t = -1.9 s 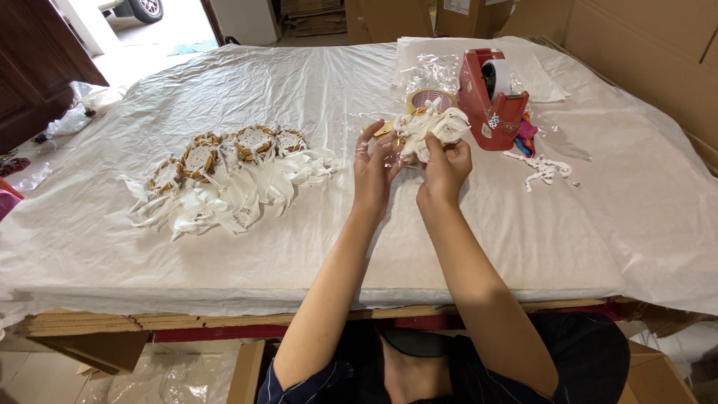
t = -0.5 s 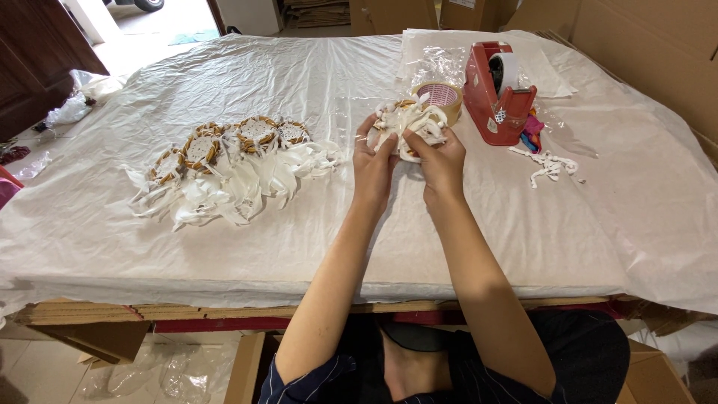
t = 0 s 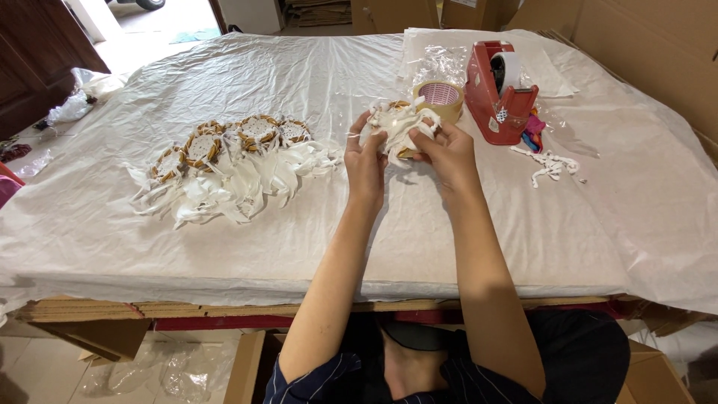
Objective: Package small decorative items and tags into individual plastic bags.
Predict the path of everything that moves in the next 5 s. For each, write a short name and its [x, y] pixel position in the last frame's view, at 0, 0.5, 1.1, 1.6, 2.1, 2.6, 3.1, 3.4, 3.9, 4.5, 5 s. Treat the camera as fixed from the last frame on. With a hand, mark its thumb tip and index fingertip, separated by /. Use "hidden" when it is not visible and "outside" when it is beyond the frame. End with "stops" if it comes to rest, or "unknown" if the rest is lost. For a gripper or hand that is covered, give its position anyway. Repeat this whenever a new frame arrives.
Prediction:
white feathered dreamcatcher with yellow tag: [403, 127] [399, 125] [388, 126] [396, 124] [391, 127] [385, 121] [375, 122] stops
small clear plastic bag: [387, 121] [385, 117] [373, 121] [382, 119] [383, 124] [383, 117] [374, 122] [372, 122] [377, 121] stops
left hand: [385, 136]/[370, 117] [389, 127]/[376, 117] [371, 129]/[369, 123] [386, 130]/[384, 124] [374, 123]/[377, 115] [393, 129]/[394, 128] [379, 119]/[388, 121] [372, 117]/[382, 117] [395, 127]/[396, 122] [385, 127]/[389, 122] [385, 129]/[389, 125]
right hand: [405, 127]/[417, 121] [405, 132]/[422, 124] [389, 147]/[410, 114] [394, 142]/[422, 118] [401, 132]/[415, 121] [399, 135]/[414, 123] [397, 139]/[410, 115] [391, 144]/[403, 124] [393, 142]/[401, 126] [408, 127]/[414, 118] [408, 139]/[397, 114]

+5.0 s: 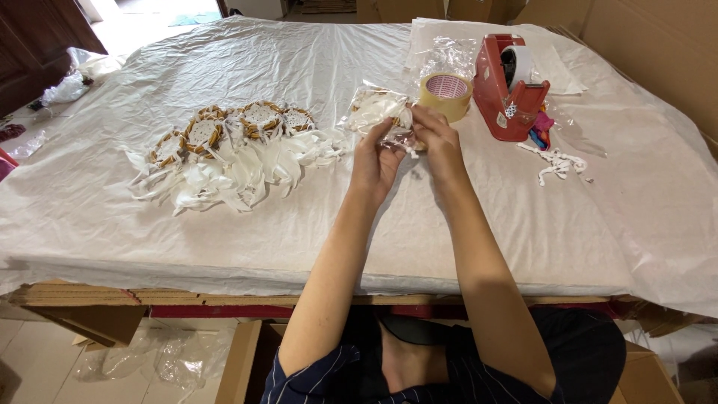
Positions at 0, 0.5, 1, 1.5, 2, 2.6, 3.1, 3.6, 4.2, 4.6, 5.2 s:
white feathered dreamcatcher with yellow tag: [380, 114] [378, 108] [386, 108] [380, 112] [368, 110] [373, 108] [393, 113] [396, 112] [389, 112] [391, 113] [382, 119]
small clear plastic bag: [383, 117] [380, 111] [387, 110] [381, 115] [370, 112] [375, 109] [395, 114] [398, 115] [392, 114] [393, 115] [384, 121]
left hand: [391, 120]/[395, 116] [390, 118]/[393, 113] [401, 121]/[405, 115] [388, 114]/[397, 110] [379, 110]/[388, 115] [381, 108]/[395, 113] [405, 117]/[407, 117] [409, 119]/[411, 117] [404, 111]/[407, 111] [405, 110]/[408, 111] [394, 116]/[397, 123]
right hand: [415, 131]/[405, 106] [407, 124]/[411, 113] [410, 125]/[415, 119] [411, 122]/[415, 113] [412, 125]/[409, 120] [405, 142]/[404, 129] [424, 124]/[440, 112] [424, 122]/[438, 116] [417, 121]/[422, 114] [418, 123]/[421, 113] [413, 124]/[409, 124]

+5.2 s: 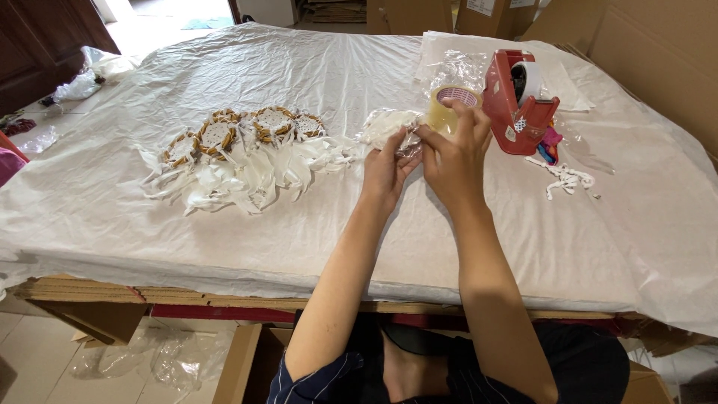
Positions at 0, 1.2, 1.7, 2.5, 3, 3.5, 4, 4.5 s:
white feathered dreamcatcher with yellow tag: [392, 129] [397, 142] [415, 163] [415, 201] stops
small clear plastic bag: [394, 131] [399, 142] [415, 164] [413, 208] [416, 205] stops
left hand: [404, 126]/[406, 133] [400, 141]/[409, 144] [412, 150]/[421, 166] [391, 238]/[395, 233] [400, 246]/[400, 231] [396, 215]/[397, 215] [405, 211]/[396, 216] [404, 214]/[392, 220]
right hand: [422, 136]/[418, 135] [446, 148]/[428, 134] [444, 179]/[442, 177] [438, 237]/[435, 234] [433, 234]/[429, 231] [438, 220]/[433, 219] [439, 215]/[433, 212] [435, 218]/[436, 212]

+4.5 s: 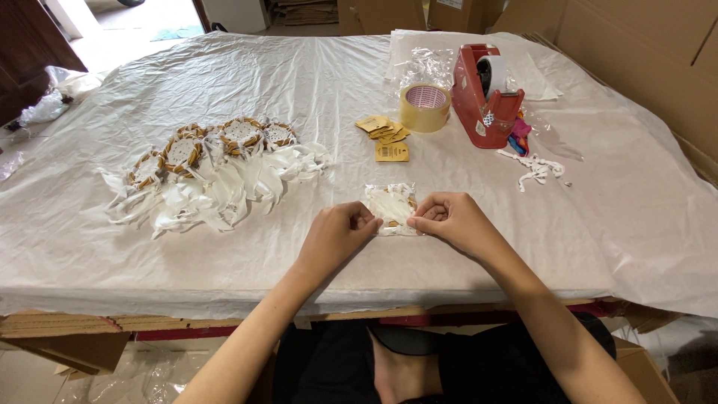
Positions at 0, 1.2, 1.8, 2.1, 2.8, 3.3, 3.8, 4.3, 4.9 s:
white feathered dreamcatcher with yellow tag: [390, 209] [391, 209] [392, 209] [389, 207] [405, 191] [409, 193] [407, 200] stops
small clear plastic bag: [390, 209] [391, 209] [392, 209] [389, 207] [405, 191] [409, 193] [407, 200] stops
left hand: [380, 223]/[370, 229] [379, 222]/[369, 224] [371, 222]/[367, 212] [371, 220]/[368, 210] [375, 197]/[378, 186] [395, 212]/[397, 206] [398, 215]/[396, 212] [397, 220]/[392, 219] [396, 214]/[385, 190]
right hand: [413, 224]/[413, 217] [415, 224]/[421, 222] [416, 221]/[426, 208] [416, 220]/[421, 206] [431, 188]/[432, 175] [432, 188]/[433, 177] [429, 193]/[429, 184] stops

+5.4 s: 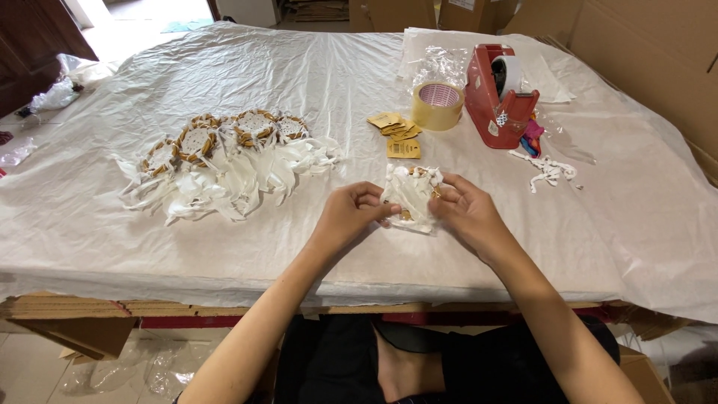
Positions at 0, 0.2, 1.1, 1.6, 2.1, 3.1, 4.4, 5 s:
white feathered dreamcatcher with yellow tag: [411, 198] [410, 196] [419, 209] [409, 193] [409, 206] [403, 202] [411, 206] [409, 185]
small clear plastic bag: [411, 198] [410, 196] [419, 209] [409, 193] [409, 206] [403, 202] [411, 206] [409, 185]
left hand: [400, 211]/[390, 200] [400, 212]/[390, 198] [380, 182]/[395, 184] [392, 193]/[382, 179] [399, 194]/[396, 179] [409, 198]/[404, 179] [401, 188]/[398, 179] [378, 177]/[364, 161]
right hand: [428, 207]/[432, 177] [418, 222]/[428, 178] [438, 197]/[436, 202] [447, 189]/[452, 153] [426, 193]/[430, 185] [416, 191]/[423, 182] [422, 187]/[430, 184] [433, 192]/[439, 175]

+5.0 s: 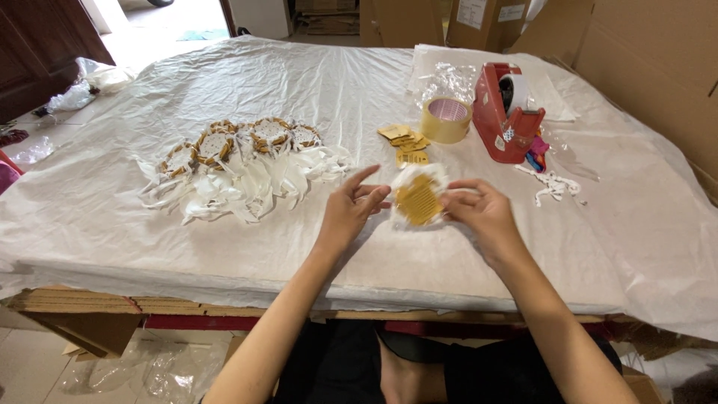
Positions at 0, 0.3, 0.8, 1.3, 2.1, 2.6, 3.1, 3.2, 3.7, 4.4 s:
white feathered dreamcatcher with yellow tag: [418, 196] [427, 168] [326, 97] stops
small clear plastic bag: [418, 196] [427, 168] [326, 97] stops
small clear plastic bag: hidden hidden hidden hidden [460, 22] [458, 91] [440, 141] [421, 156] [376, 180] [385, 177]
left hand: [390, 188]/[376, 171] [405, 223]/[398, 202] [411, 233]/[402, 208] [408, 232]/[398, 203] [404, 232]/[394, 204] [401, 226]/[391, 206] [402, 205]/[385, 185] [390, 190]/[379, 180] [360, 164]/[353, 164] [372, 173]/[365, 170]
right hand: [442, 204]/[449, 187] [443, 163]/[448, 154] [365, 100]/[366, 94] [443, 78]/[452, 67] [469, 34]/[477, 28] [469, 84]/[474, 55] [430, 129]/[442, 75] [422, 147]/[429, 83] [390, 164]/[389, 155] [403, 146]/[398, 151]

